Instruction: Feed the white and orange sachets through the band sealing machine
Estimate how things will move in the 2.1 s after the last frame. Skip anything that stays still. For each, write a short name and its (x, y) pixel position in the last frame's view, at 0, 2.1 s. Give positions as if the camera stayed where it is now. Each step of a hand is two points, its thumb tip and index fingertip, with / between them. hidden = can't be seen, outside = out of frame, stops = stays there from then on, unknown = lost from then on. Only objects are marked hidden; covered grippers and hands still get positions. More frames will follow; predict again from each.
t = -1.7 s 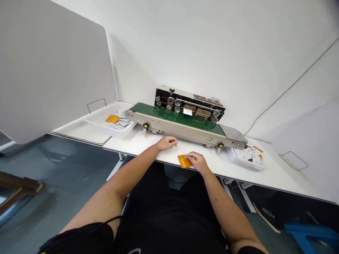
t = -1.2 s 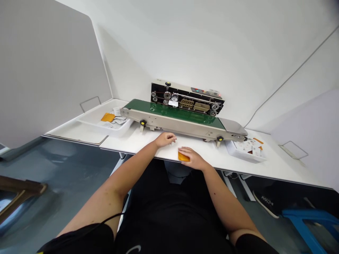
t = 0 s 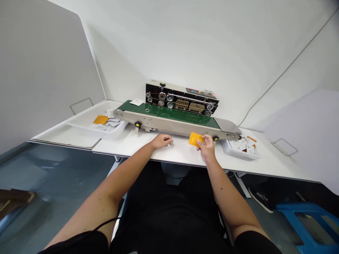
orange sachet: (196, 139) (179, 105)

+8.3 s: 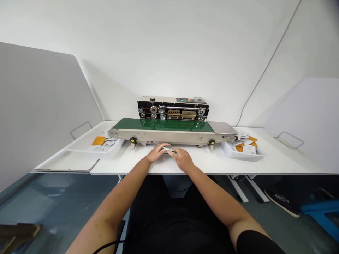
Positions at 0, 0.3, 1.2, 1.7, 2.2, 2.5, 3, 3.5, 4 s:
bunch of white sachets: (169, 150) (171, 156) (171, 153) (172, 155) (174, 154) (174, 154) (175, 155) (170, 155) (171, 155)
white sachet: hidden hidden hidden hidden (209, 116) (196, 119) (169, 120) stops
left hand: (167, 150)/(170, 146) (171, 157)/(172, 150) (169, 155)/(171, 151) (169, 156)/(170, 148) (167, 153)/(168, 147) (167, 153)/(168, 149) (169, 157)/(171, 150) (168, 158)/(171, 150) (168, 155)/(173, 153)
right hand: (175, 156)/(167, 153) (170, 164)/(169, 151) (173, 159)/(171, 150) (180, 152)/(173, 148) (217, 118)/(217, 116) (204, 121)/(206, 120) (200, 124)/(200, 120) (174, 158)/(172, 151) (177, 156)/(172, 152)

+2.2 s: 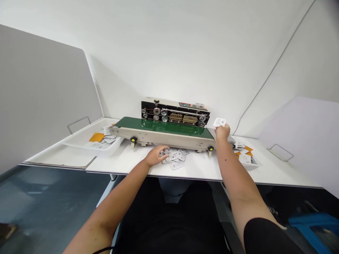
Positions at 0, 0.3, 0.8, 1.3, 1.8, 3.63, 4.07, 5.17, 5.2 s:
white sachet: (219, 123) (205, 124) (187, 122) (187, 122) (187, 122) (187, 122) (187, 122) hidden hidden
white sachet: hidden hidden hidden hidden hidden (214, 124) (197, 124) (170, 122) (170, 122)
left hand: (168, 155)/(170, 149) (169, 156)/(170, 151) (170, 160)/(172, 153) (168, 161)/(172, 152) (169, 158)/(174, 156) (166, 154)/(168, 149) (167, 155)/(168, 152) unknown
right hand: (219, 125)/(219, 123) (206, 127)/(207, 126) (203, 130)/(202, 126) (174, 161)/(172, 153) (177, 159)/(172, 154) (214, 127)/(215, 125) (200, 126)/(201, 124) (180, 159)/(174, 156) (181, 159)/(175, 155)

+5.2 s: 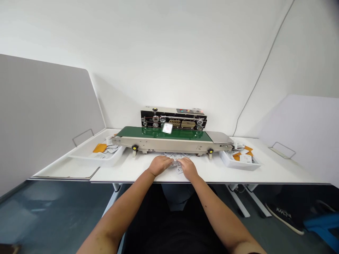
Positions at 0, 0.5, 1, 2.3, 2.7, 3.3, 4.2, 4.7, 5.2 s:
white sachet: hidden (175, 162) (174, 164) (210, 126) (186, 127) (122, 127) stops
white sachet: hidden hidden hidden hidden hidden hidden (169, 165) (210, 127) (191, 129)
left hand: (172, 163)/(174, 160) (170, 161)/(171, 157) (170, 162)/(170, 159) (168, 160)/(168, 157) (168, 158)/(167, 157) (169, 162)/(169, 156) (167, 158)/(163, 157) (168, 160)/(167, 157) (168, 161)/(168, 157)
right hand: (182, 163)/(175, 160) (183, 160)/(179, 158) (182, 162)/(180, 161) (213, 127)/(213, 126) unknown

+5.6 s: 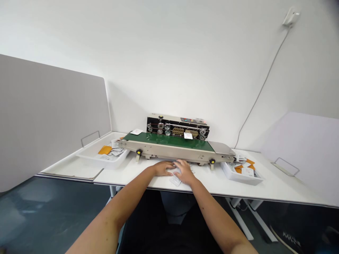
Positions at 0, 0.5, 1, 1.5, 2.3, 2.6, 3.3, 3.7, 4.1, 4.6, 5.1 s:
white sachet: hidden hidden (177, 162) (178, 162) (177, 165) (177, 166) (198, 136) (205, 139) (198, 136) (199, 137) (184, 135)
left hand: (172, 177)/(176, 168) (172, 176)/(176, 164) (171, 163)/(172, 163) (171, 162)/(171, 156) (171, 166)/(170, 162) (172, 168)/(172, 163) (172, 167)/(172, 166) stops
right hand: (176, 170)/(174, 163) (175, 173)/(176, 163) (177, 169)/(174, 163) (179, 166)/(177, 164) (185, 164)/(185, 162) (188, 164)/(187, 163) (204, 142)/(204, 140) (208, 142)/(208, 141) (204, 139)/(204, 138) (204, 138)/(206, 137) (179, 164)/(178, 159)

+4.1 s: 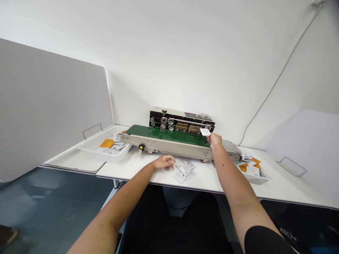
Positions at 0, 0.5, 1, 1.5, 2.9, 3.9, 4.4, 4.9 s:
white sachet: (205, 132) (206, 133) (193, 131) (193, 131) (193, 131) hidden hidden hidden
white sachet: hidden hidden hidden hidden (178, 168) (206, 134) (199, 134) (215, 138)
right hand: (209, 136)/(209, 134) (209, 134)/(211, 133) (183, 161)/(181, 155) (182, 166)/(179, 160) (180, 166)/(178, 161) (208, 135)/(210, 134) (201, 135)/(202, 133) (213, 132)/(215, 132)

